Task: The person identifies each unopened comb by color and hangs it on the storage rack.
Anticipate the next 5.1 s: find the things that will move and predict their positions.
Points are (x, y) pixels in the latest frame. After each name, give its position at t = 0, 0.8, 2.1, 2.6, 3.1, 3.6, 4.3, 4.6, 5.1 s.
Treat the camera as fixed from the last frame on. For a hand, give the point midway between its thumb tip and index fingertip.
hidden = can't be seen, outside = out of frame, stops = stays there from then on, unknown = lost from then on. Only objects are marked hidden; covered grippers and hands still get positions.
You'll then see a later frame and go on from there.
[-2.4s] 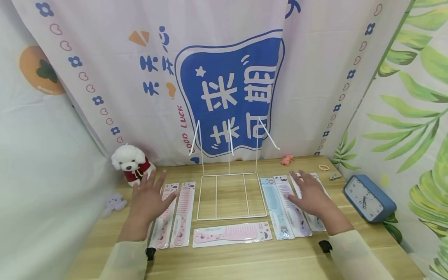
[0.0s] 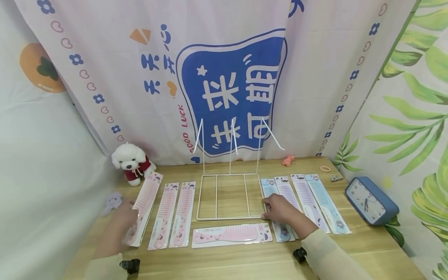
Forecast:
pink comb in packaging: (143, 208) (178, 185) (191, 166) (200, 154) (203, 149) stops
left hand: (130, 205) (166, 192) (179, 171) (189, 162) (191, 157) (191, 156) (156, 198) (153, 209) (145, 210)

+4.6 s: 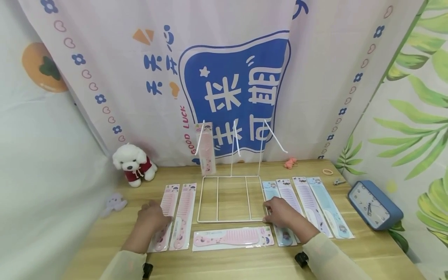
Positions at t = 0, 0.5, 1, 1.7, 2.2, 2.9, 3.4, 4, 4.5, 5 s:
pink comb in packaging: (167, 215) (161, 216) (166, 206) (177, 188) (192, 189) (196, 187) (201, 167) (204, 157) (205, 155) (205, 153)

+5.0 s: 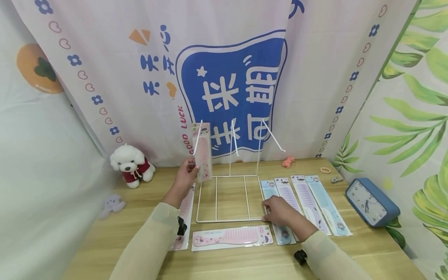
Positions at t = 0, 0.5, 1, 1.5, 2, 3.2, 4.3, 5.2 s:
pink comb in packaging: (186, 215) (186, 215) (184, 219) (173, 218) (169, 214) (182, 191) (193, 187) (202, 164)
left hand: (193, 164) (186, 177) (176, 204) (163, 206) (159, 202) (172, 187) (183, 181) (191, 161)

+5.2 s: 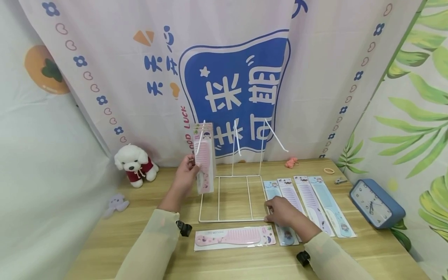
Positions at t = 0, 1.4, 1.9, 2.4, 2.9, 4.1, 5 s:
pink comb in packaging: (204, 163) (206, 153) stops
pink comb in packaging: (234, 236) (234, 236) (234, 236) (235, 236) (235, 238) (208, 190) (199, 184)
left hand: (193, 161) (192, 191) (211, 236) (208, 238) (209, 238) (196, 202) (192, 198)

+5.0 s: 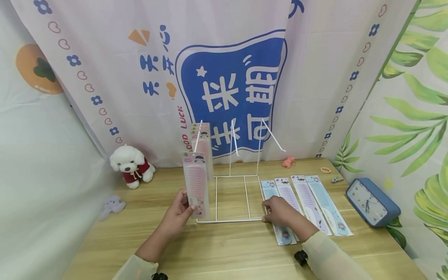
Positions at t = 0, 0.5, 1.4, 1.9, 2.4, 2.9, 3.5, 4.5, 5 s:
pink comb in packaging: (197, 185) (198, 187) (201, 167) (202, 162) stops
left hand: (190, 199) (188, 198) (189, 182) (191, 177) (189, 183) (198, 207) (197, 209) stops
right hand: (259, 216) (259, 216) (260, 216) (260, 216) (259, 216) (260, 216) (259, 216) (259, 216) (258, 206)

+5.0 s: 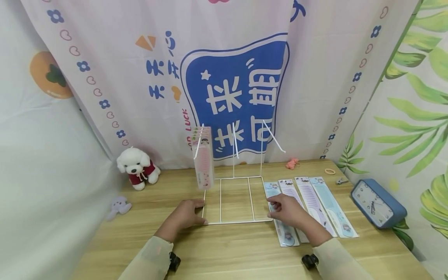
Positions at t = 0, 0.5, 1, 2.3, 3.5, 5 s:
blue comb in packaging: (333, 206) (333, 206) (330, 205) (324, 176) (237, 187) (235, 157)
right hand: (262, 207) (313, 197) (333, 212) (329, 188) (245, 201) (237, 168)

